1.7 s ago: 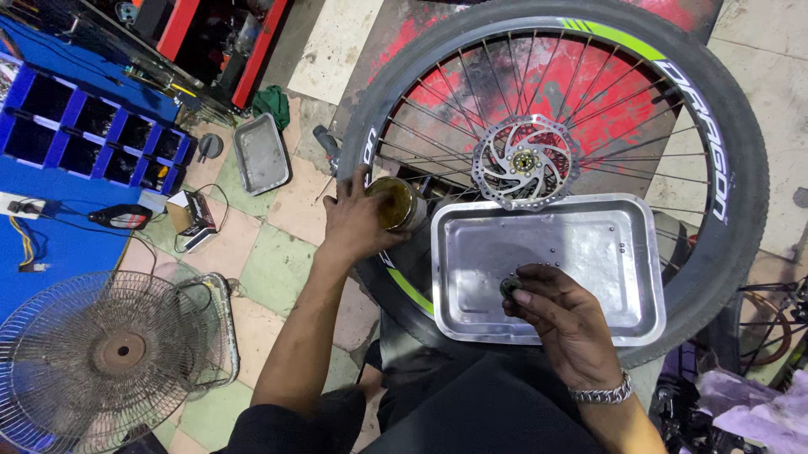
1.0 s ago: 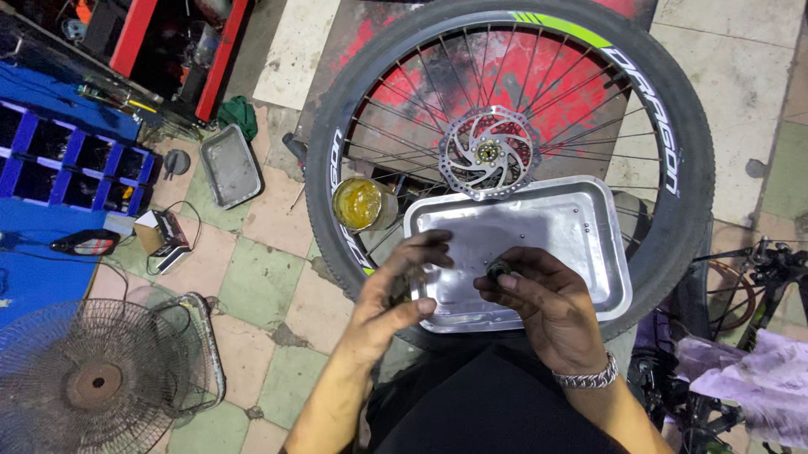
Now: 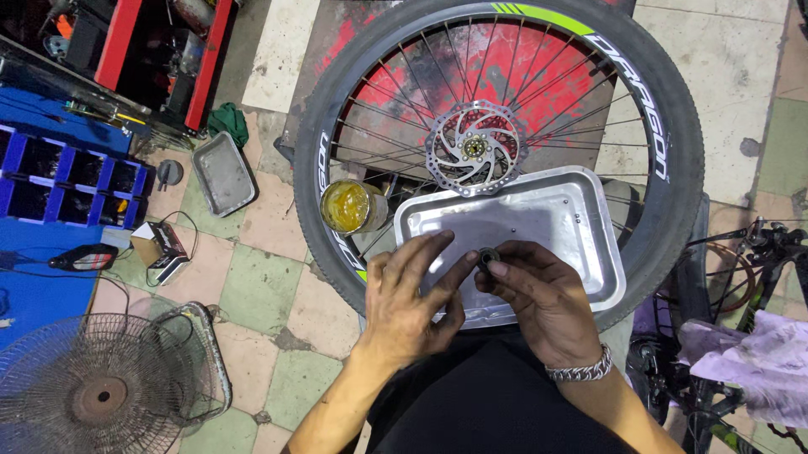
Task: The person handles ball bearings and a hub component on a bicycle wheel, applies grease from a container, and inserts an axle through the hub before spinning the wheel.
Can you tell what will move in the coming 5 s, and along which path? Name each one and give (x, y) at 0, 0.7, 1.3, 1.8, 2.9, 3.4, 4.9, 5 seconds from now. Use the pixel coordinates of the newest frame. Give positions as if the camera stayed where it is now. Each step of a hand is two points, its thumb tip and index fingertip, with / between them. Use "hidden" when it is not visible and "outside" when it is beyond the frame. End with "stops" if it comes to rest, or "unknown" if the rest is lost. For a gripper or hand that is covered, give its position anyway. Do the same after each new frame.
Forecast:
left hand: (450, 293)/(473, 255) (449, 291)/(461, 248) (462, 304)/(490, 271) (489, 281)/(456, 229) (468, 321)/(483, 247) (458, 291)/(490, 255) (360, 242)/(347, 197) (360, 243)/(349, 199)

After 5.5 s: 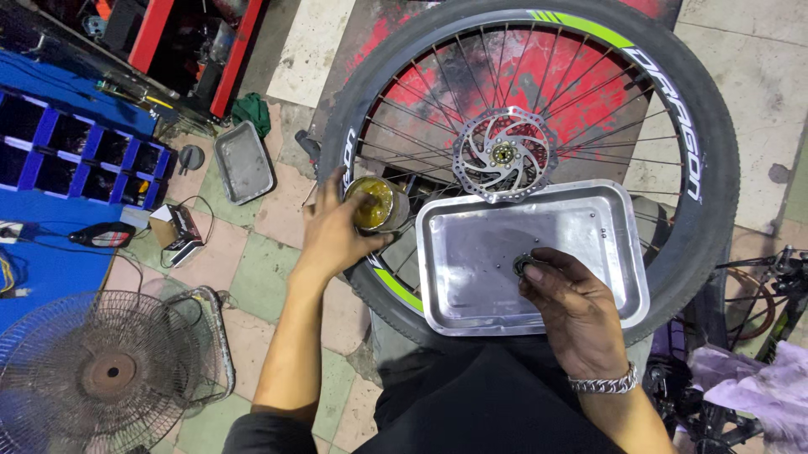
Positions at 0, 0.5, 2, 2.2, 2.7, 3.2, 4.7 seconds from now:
small round hub bearing: (523, 265) (501, 272) (515, 264) (521, 263) (515, 264) (510, 267) (505, 275)
left hand: (386, 244)/(369, 197) (455, 317)/(478, 267) (483, 310)/(510, 267) (483, 319)/(509, 289) (385, 257)/(364, 216) (381, 264)/(378, 236) (501, 296)/(477, 236)
right hand: (540, 274)/(534, 254) (518, 281)/(517, 251) (532, 277)/(529, 254) (536, 273)/(533, 254) (533, 273)/(528, 253) (528, 275)/(522, 255) (524, 279)/(498, 252)

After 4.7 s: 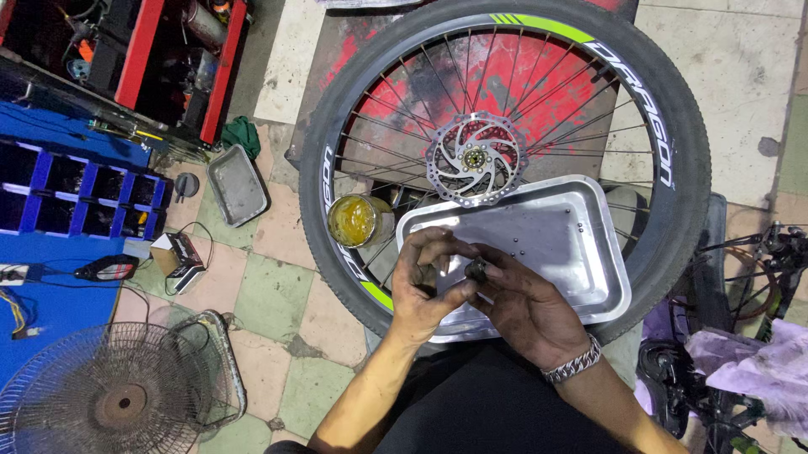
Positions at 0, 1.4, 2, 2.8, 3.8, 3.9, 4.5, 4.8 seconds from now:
small round hub bearing: (476, 270) hidden hidden hidden (465, 163) stops
light purple rag: (757, 367) (757, 367) (757, 367) outside (672, 388) (650, 393) (756, 453) (759, 443)
left hand: (475, 291)/(446, 235) (460, 164)/(482, 124) (457, 157)/(482, 131) (623, 239)/(683, 231) outside/(658, 408) (574, 430)/(593, 381) outside (606, 387)/(684, 416)
right hand: (495, 272)/(471, 248) (528, 261)/(507, 245) (528, 263)/(507, 245) (741, 342)/(791, 353) (670, 343)/(692, 335) (637, 346)/(642, 324) (717, 366)/(737, 344) (694, 347)/(719, 329)

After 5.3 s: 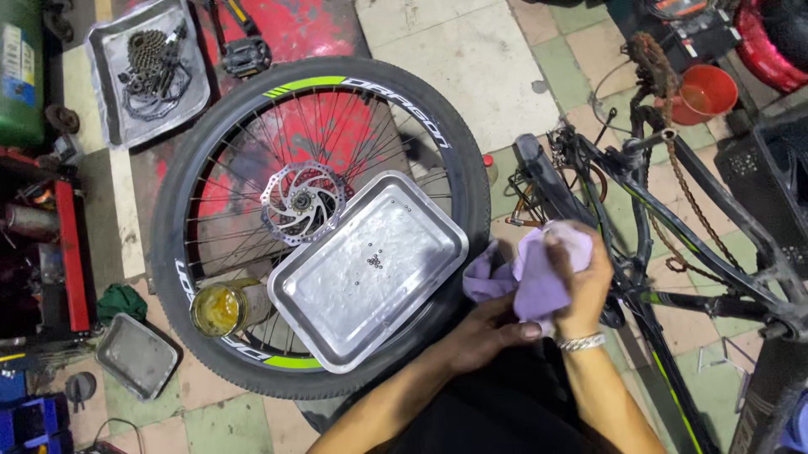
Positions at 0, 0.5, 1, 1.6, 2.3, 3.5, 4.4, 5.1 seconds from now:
metal tray with ball bearings: (367, 270) (367, 270) (382, 281) (415, 268) (393, 68) (304, 5) (309, 20) (309, 20)
open can of yellow grease: (229, 308) (229, 308) (229, 308) (229, 308) (229, 308) (254, 300) (287, 43) (299, 36)
light purple rag: (537, 269) (676, 180) (651, 216) stops
bicycle wheel with disc rotor: (314, 221) (314, 221) (314, 221) (314, 221) (314, 221) (314, 221) (328, 221) (319, 204)
left hand: (531, 326)/(546, 305) (474, 331)/(477, 307) (320, 345)/(298, 336) (353, 337)/(339, 326) (378, 278)/(357, 269) (272, 312)/(190, 315) (312, 56)/(250, 25) (301, 74)/(266, 57)
right hand: (558, 238)/(570, 224) (647, 201)/(715, 168) (442, 317)/(436, 325) (442, 316)/(438, 305) (426, 90)/(429, 79) (339, 6)/outside (360, 209)/(366, 194) (355, 197)/(358, 186)

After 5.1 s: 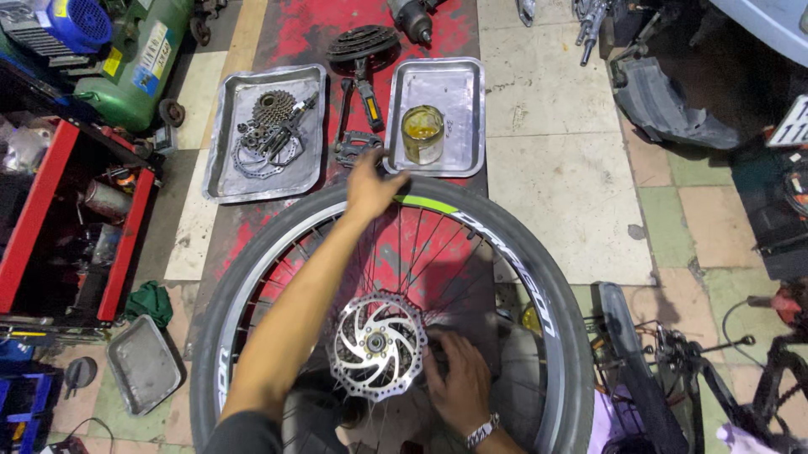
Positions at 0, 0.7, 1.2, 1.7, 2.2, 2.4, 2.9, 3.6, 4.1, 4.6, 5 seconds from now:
bicycle wheel with disc rotor: (385, 357) (376, 353) (377, 350) (383, 362) (397, 367) (401, 360) (395, 356) (369, 376) stops
black hub axle: hidden hidden hidden hidden (273, 145) (276, 143) (255, 128) outside outside outside outside
left hand: (406, 177)/(377, 150) (280, 351)/(281, 340) (308, 353)/(309, 340) (307, 341)/(305, 333) (263, 176)/(259, 172) (265, 161)/(258, 156) (234, 147)/(234, 159) outside outside outside outside
right hand: (425, 351)/(431, 337) (417, 348)/(427, 343) (419, 347)/(425, 338) (420, 332)/(423, 321) (437, 329)/(439, 315) (448, 327)/(448, 313) (435, 322)/(438, 306) (422, 444)/(412, 430) outside outside outside

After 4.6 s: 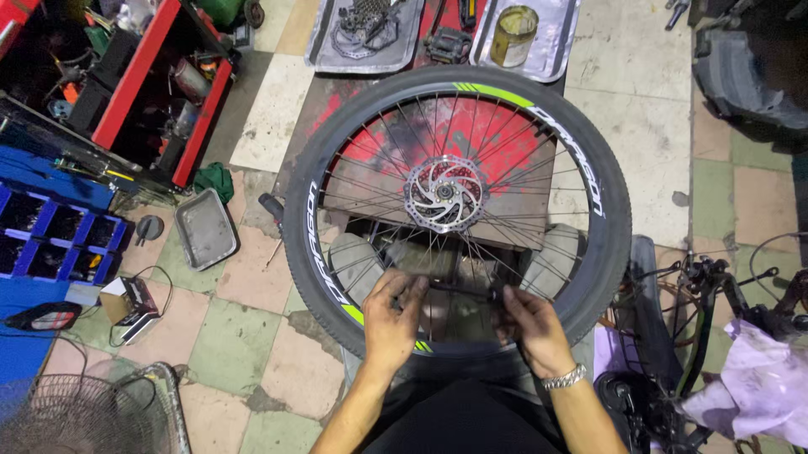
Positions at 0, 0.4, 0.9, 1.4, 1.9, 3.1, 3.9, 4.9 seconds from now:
small round hub bearing: (446, 192) (446, 192) (446, 192) (446, 192) (447, 188) (423, 163) (289, 168) (299, 175)
black hub axle: (462, 289) (460, 278) (465, 277) (475, 275) stops
left hand: (422, 281)/(420, 283) (417, 271)/(420, 265) (425, 273)/(429, 264) (433, 195)/(429, 185) (450, 195)/(441, 183) (416, 162)/(424, 170) (285, 174)/(282, 167) (300, 193)/(287, 184)
right hand: (509, 293)/(495, 301) (515, 291)/(505, 280) (515, 291)/(509, 279) (530, 283)/(529, 273) (526, 284)/(525, 277) (528, 283)/(526, 275) (510, 284)/(507, 276) (508, 277)/(506, 271)

